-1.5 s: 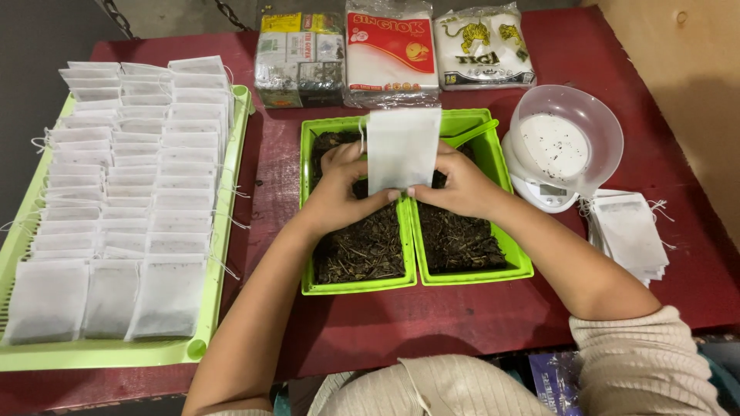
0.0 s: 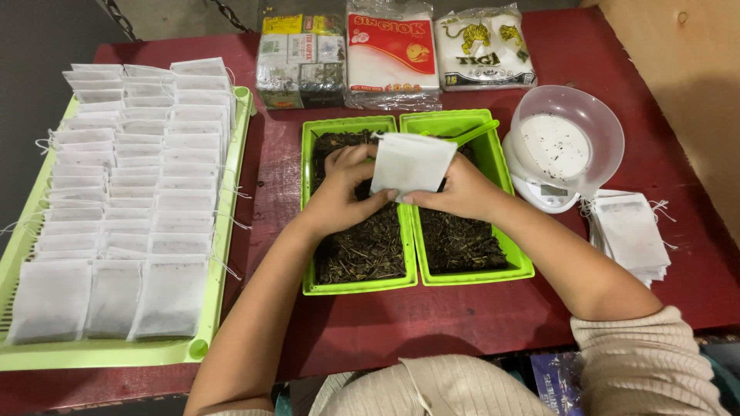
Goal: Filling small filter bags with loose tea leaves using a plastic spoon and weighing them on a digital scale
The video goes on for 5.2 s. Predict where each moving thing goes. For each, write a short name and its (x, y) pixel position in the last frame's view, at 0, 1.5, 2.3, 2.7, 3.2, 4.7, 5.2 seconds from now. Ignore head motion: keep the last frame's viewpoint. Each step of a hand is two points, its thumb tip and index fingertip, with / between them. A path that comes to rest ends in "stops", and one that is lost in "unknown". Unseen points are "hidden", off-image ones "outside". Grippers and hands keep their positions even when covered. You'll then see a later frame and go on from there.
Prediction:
white filter bag with tea leaves: (410, 165) (407, 159) (416, 149) (389, 188) (384, 181) (385, 162) (385, 165)
left hand: (392, 194)/(394, 184) (385, 185)/(385, 181) (395, 199)/(391, 174) (389, 193)/(385, 176) (377, 182)/(379, 194) (390, 196)/(392, 168) (387, 196)/(387, 170)
right hand: (406, 196)/(399, 166) (409, 186)/(404, 169) (407, 191)/(411, 145) (414, 182)/(410, 164) (410, 185)/(415, 178) (409, 195)/(407, 181) (412, 194)/(416, 183)

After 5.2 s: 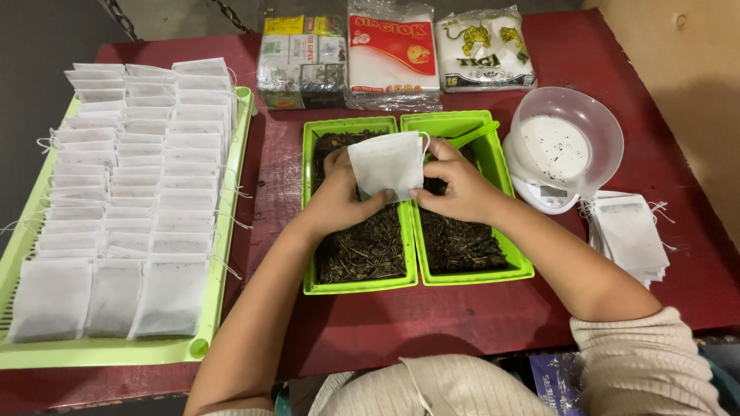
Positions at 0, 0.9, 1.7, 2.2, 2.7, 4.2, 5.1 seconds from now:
white filter bag with tea leaves: (387, 165) (386, 160) (389, 160) (392, 164) (398, 166) (409, 163) (561, 94)
left hand: (388, 197)/(389, 170) (389, 191)/(391, 169) (390, 192)/(387, 173) (395, 198)/(390, 170) (394, 199)/(392, 169) (389, 192)/(393, 177) (388, 176)/(386, 173)
right hand: (414, 194)/(417, 183) (414, 188)/(415, 184) (415, 187)/(413, 180) (409, 198)/(411, 178) (413, 190)/(407, 177) (412, 185)/(412, 163) (574, 115)/(588, 125)

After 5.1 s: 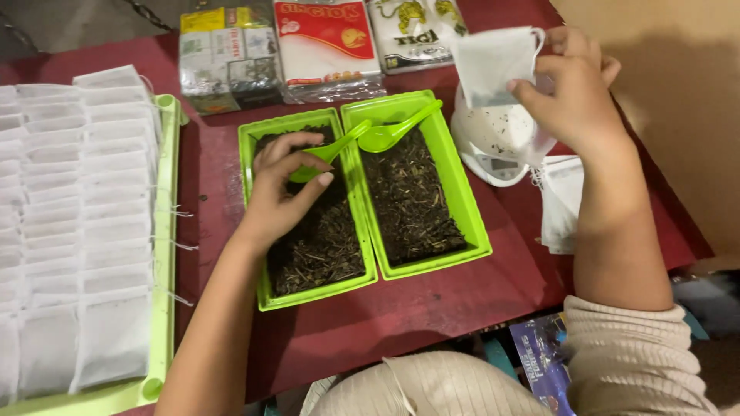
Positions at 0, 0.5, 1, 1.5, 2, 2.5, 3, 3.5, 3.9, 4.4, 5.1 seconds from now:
white filter bag with tea leaves: (495, 66) (516, 98) (508, 97) (499, 106) (499, 106) (499, 106) (499, 106) (499, 106) (497, 105) (500, 114) (420, 139)
left hand: (329, 175)/(327, 172) (329, 175)/(326, 174) (329, 178)/(328, 176) (330, 180)/(328, 177) (332, 183)/(330, 178) (335, 186)/(332, 180) (337, 186)/(334, 181) (338, 188)/(335, 183) (337, 188)/(333, 185) (339, 188)/(334, 186) (330, 178)/(327, 158)
right hand: (509, 86)/(524, 95) (530, 100)/(533, 104) (531, 96)/(528, 92) (533, 94)/(536, 87) (529, 97)/(534, 90) (528, 97)/(531, 90) (526, 100)/(528, 92) (526, 95)/(525, 82) (500, 90)/(497, 73) (499, 89)/(505, 84) (436, 116)/(442, 113)

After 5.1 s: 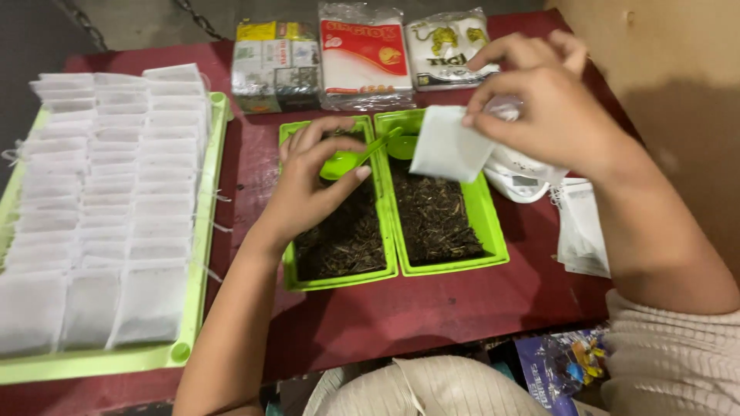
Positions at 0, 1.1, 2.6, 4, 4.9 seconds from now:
white filter bag with tea leaves: (452, 143) (129, 262) (132, 93) (121, 102) (121, 102)
left hand: (366, 172)/(365, 154) (132, 282)/(115, 227) (111, 116)/(106, 126) (349, 95)/(335, 59) (339, 170)/(334, 108)
right hand: (469, 124)/(474, 122) (143, 249)/(159, 241) (138, 73)/(163, 66) (516, 134)/(515, 126) (593, 190)/(587, 198)

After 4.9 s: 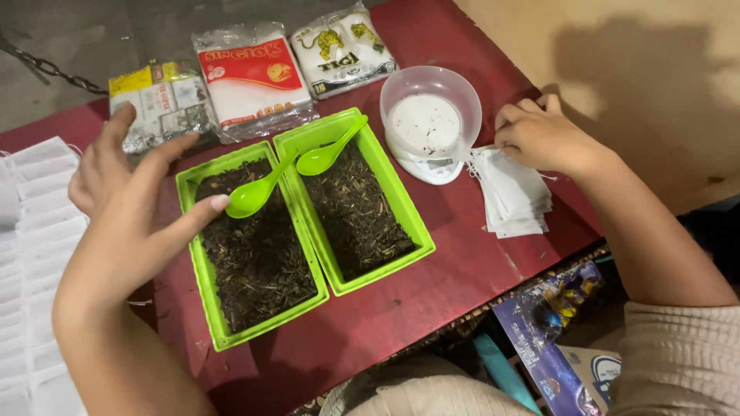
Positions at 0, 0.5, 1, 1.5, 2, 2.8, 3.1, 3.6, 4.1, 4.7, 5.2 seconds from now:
empty white filter bag: (510, 181) (508, 180) (307, 195) (270, 180) (272, 199) (257, 201) (262, 192) (278, 175) (276, 176) (278, 180) (280, 188)
left hand: (222, 206)/(198, 143) (257, 216)/(244, 142) (295, 181)/(302, 174) (260, 165)/(254, 157) (252, 195)/(248, 183) (244, 159)/(244, 157) (253, 183)/(255, 169) (265, 192)/(283, 178) (263, 184)/(262, 177) (263, 187)/(257, 179) (264, 190)/(268, 178)
right hand: (507, 146)/(505, 156) (510, 148)/(524, 155) (311, 168)/(318, 167) (285, 166)/(289, 156) (266, 173)/(275, 166) (274, 176)/(279, 159) (282, 166)/(287, 162) (284, 158)/(287, 161) (293, 165)/(287, 165) (291, 171)/(296, 166) (292, 184)/(299, 169)

